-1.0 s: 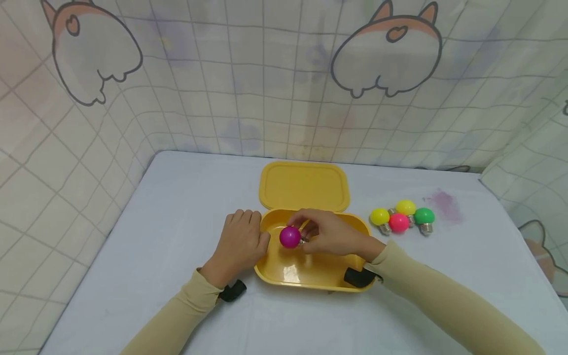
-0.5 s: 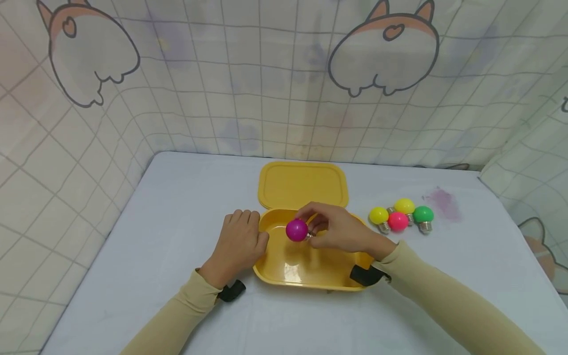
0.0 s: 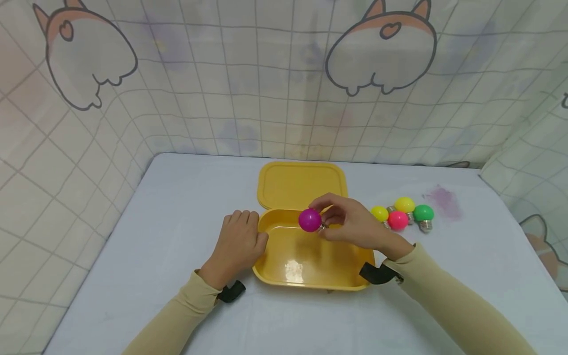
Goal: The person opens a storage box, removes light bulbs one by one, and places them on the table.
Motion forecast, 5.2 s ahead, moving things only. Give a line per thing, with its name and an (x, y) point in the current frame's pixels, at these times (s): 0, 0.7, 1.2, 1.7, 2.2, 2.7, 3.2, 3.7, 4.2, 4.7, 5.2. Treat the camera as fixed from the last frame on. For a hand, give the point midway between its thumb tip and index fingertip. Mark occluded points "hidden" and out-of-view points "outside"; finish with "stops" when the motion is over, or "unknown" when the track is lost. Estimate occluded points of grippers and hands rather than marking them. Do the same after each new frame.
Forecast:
purple light bulb: (311, 220) (333, 209) (355, 200) (377, 194) (401, 190) (418, 187) (435, 187) (440, 193) (441, 201) (440, 205) (438, 207)
right hand: (313, 220) (334, 211) (354, 201) (375, 196) (398, 193) (415, 189) (430, 189) (436, 194) (437, 202) (436, 205) (434, 206)

